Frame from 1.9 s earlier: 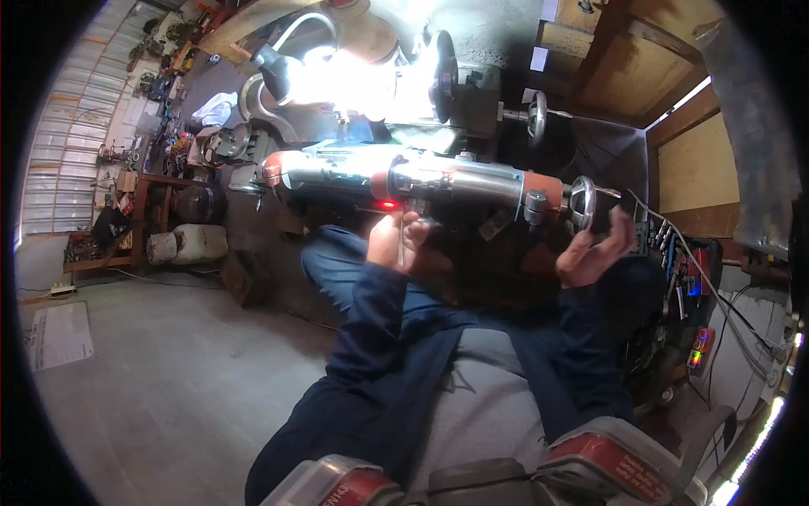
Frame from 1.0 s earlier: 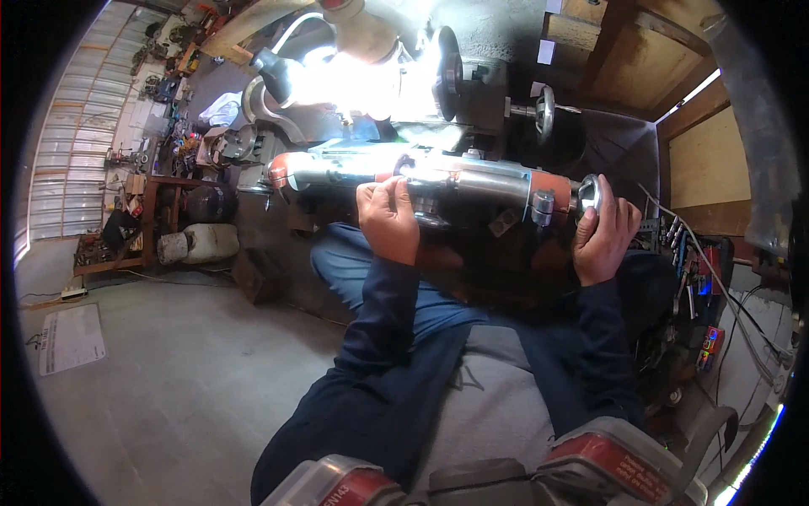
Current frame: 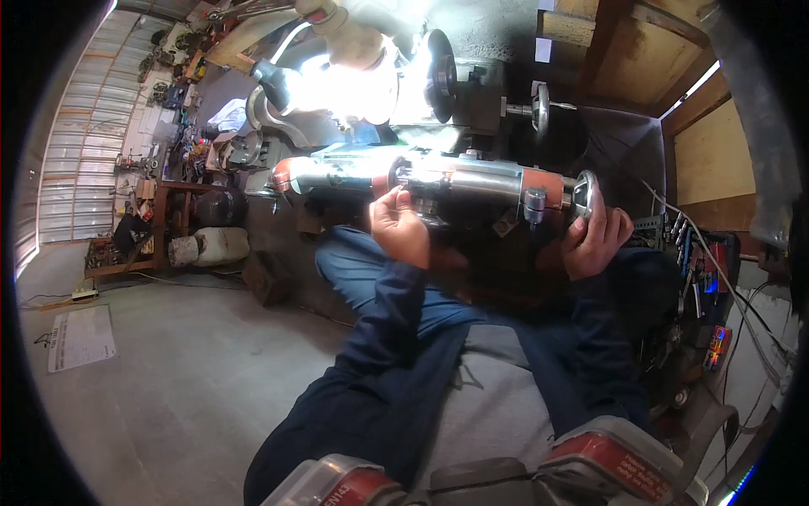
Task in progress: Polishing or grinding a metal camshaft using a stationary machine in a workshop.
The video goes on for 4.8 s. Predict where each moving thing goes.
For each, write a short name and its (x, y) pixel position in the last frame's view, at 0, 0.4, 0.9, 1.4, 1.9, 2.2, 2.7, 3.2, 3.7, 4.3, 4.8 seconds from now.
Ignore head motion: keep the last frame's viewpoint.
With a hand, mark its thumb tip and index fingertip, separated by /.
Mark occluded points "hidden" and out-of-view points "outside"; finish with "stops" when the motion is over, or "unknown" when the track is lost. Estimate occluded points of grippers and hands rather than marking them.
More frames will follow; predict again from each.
thin metal rod: (420, 232) (427, 231) (473, 244) (448, 126) (440, 122) (440, 122) (424, 145) (412, 190) (407, 154) (403, 118) hidden
left hand: (406, 191)/(401, 188) (411, 199)/(416, 194) (449, 205)/(460, 206) (439, 187)/(452, 185) (439, 179)/(446, 189) (434, 178)/(446, 191) (397, 209)/(411, 208) (398, 184)/(404, 178) (402, 181)/(409, 175) (406, 174)/(413, 171) (412, 174)/(420, 170)
right hand: (580, 215)/(596, 184) (571, 231)/(596, 215) (461, 239)/(453, 247) (441, 123)/(446, 124) (427, 122)/(441, 115) (427, 121)/(441, 116) (418, 137)/(424, 138) (415, 186)/(406, 191) (392, 111)/(398, 111) (391, 109)/(400, 105) (387, 93)/(384, 96)

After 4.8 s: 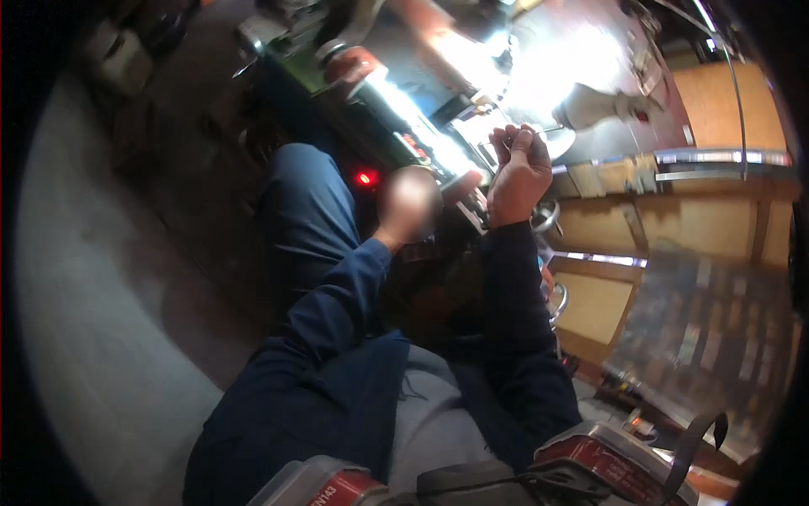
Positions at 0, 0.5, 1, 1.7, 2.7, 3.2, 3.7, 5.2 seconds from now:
left hand: (424, 175)/(429, 176) (401, 153)/(395, 154) (331, 63)/(336, 75) (254, 96)/(258, 99) (314, 42)/(322, 38) (281, 42)/(312, 47) (310, 35)/(331, 43) (319, 46)/(334, 47)
right hand: (525, 131)/(514, 126) (547, 356)/(548, 347) (515, 407)/(518, 406) (512, 398)/(523, 399) (656, 280)/(671, 257) (291, 32)/(327, 27) (313, 80)/(318, 79) (425, 167)/(441, 166)

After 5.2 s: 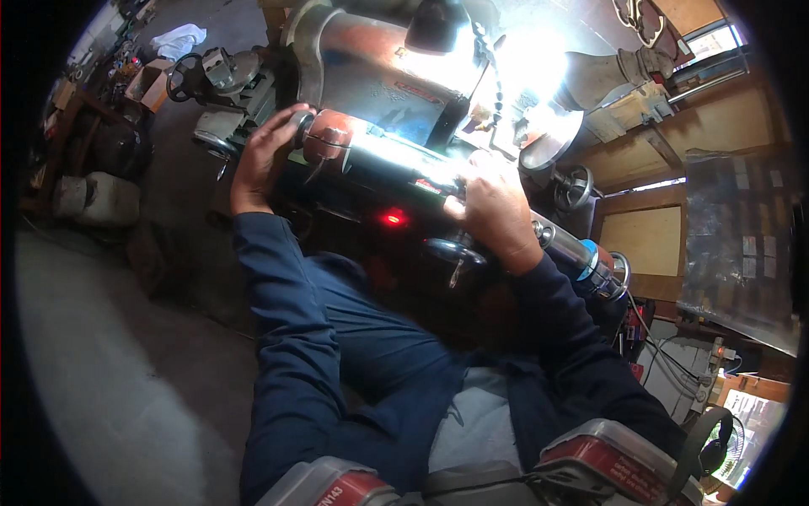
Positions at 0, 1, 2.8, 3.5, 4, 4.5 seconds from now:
left hand: (289, 115)/(305, 108) (270, 109)/(279, 98) (202, 190)/(196, 187) (249, 195)/(238, 194) (272, 185)/(254, 188) (288, 183)/(263, 184)
right hand: (454, 197)/(469, 188) (449, 197)/(463, 177) (529, 327)/(528, 325) (591, 307)/(595, 311) stops

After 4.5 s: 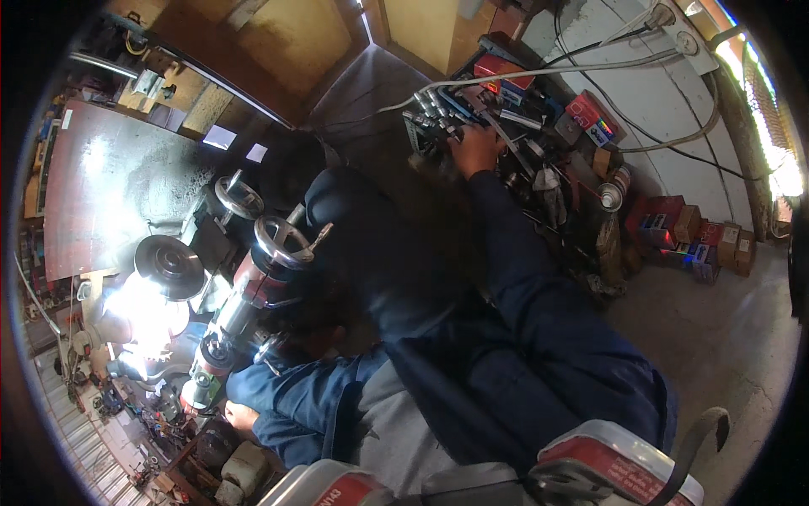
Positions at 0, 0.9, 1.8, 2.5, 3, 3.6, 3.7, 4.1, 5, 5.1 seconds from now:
steel vernier caliper: (501, 132) (501, 132) (495, 121) (539, 140) (579, 145) (587, 149) stops
grey cloth rag: (546, 183) (546, 183) (546, 183) (546, 183) (546, 183) (571, 180) (580, 176) (486, 201) (390, 267) (400, 265)
left hand: (229, 399)/(231, 406) (250, 388)/(248, 392) (256, 395)/(244, 401) (251, 390)/(244, 406) (261, 398)/(247, 390) (284, 411)/(267, 421) (284, 401)/(262, 409) (349, 321)/(342, 297) (388, 300)/(392, 300) (390, 301)/(388, 300)
right hand: (449, 142)/(459, 133) (447, 213)/(461, 208) (491, 141)/(496, 134) (511, 131)/(531, 138) (571, 142)/(580, 140) (586, 172)/(590, 172) (617, 156)/(621, 155) (493, 211)/(493, 179) (389, 257)/(383, 258) (404, 255)/(391, 252)

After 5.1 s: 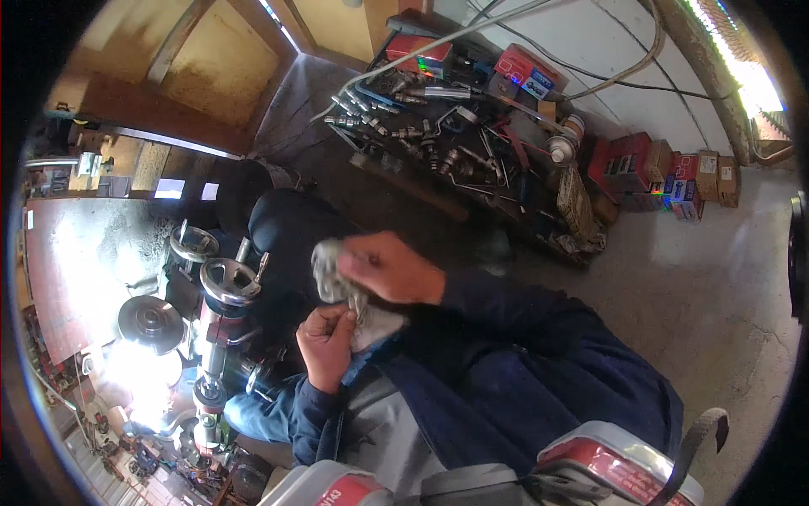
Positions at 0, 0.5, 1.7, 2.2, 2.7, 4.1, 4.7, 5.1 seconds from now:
grey cloth rag: (336, 278) (352, 287) (348, 312) (351, 308) (349, 310) (353, 308) (344, 293) (360, 304)
left hand: (346, 312)/(345, 310) (363, 322)/(365, 300) (336, 303)/(341, 291) (345, 302)/(340, 287) (341, 303)/(340, 287) (349, 301)/(341, 291) (333, 299)/(357, 296) (332, 292)/(351, 294)
right hand: (339, 268)/(330, 266) (330, 262)/(326, 274) (452, 157)/(465, 139) (431, 174)/(439, 154) (435, 176)/(443, 159) (397, 245)/(399, 208) (346, 305)/(335, 285) (362, 297)/(338, 286)

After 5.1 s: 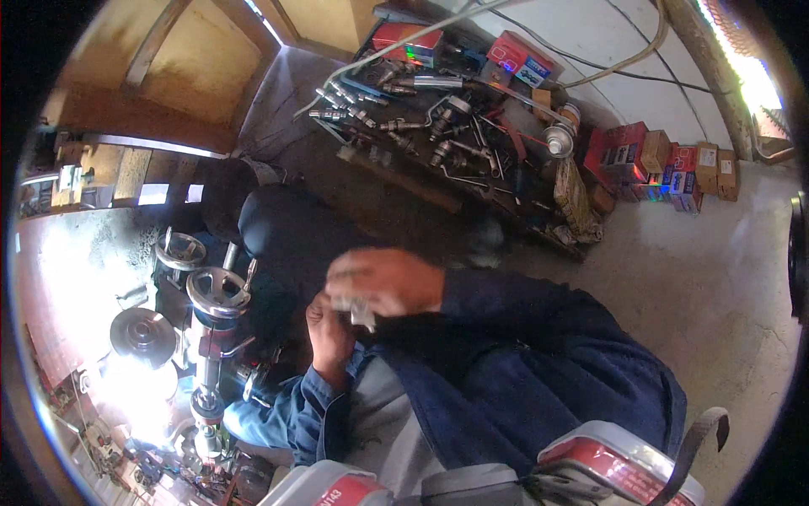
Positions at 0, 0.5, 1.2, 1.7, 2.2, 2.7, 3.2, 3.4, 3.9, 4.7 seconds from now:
grey cloth rag: (355, 307) (503, 84) (489, 87) stops
short steel camshaft: hidden hidden hidden hidden hidden hidden (203, 398) (201, 394) (198, 386) (269, 388)
left hand: (325, 294)/(344, 295) (322, 291)/(350, 303) (325, 291)/(341, 275) (325, 293)/(343, 278) (320, 301)/(348, 307) (303, 308)/(255, 286) (359, 317)/(305, 317) (329, 328)/(312, 311) (217, 381)/(196, 370) (278, 387)/(270, 380)
right hand: (357, 299)/(332, 289) (505, 91)/(544, 64) (392, 128)/(395, 118) (379, 153)/(392, 129) (400, 279)/(406, 270) (351, 296)/(362, 224) (367, 236)/(357, 197) (370, 218)/(368, 171) (441, 121)/(446, 96) (401, 56)/(421, 32)

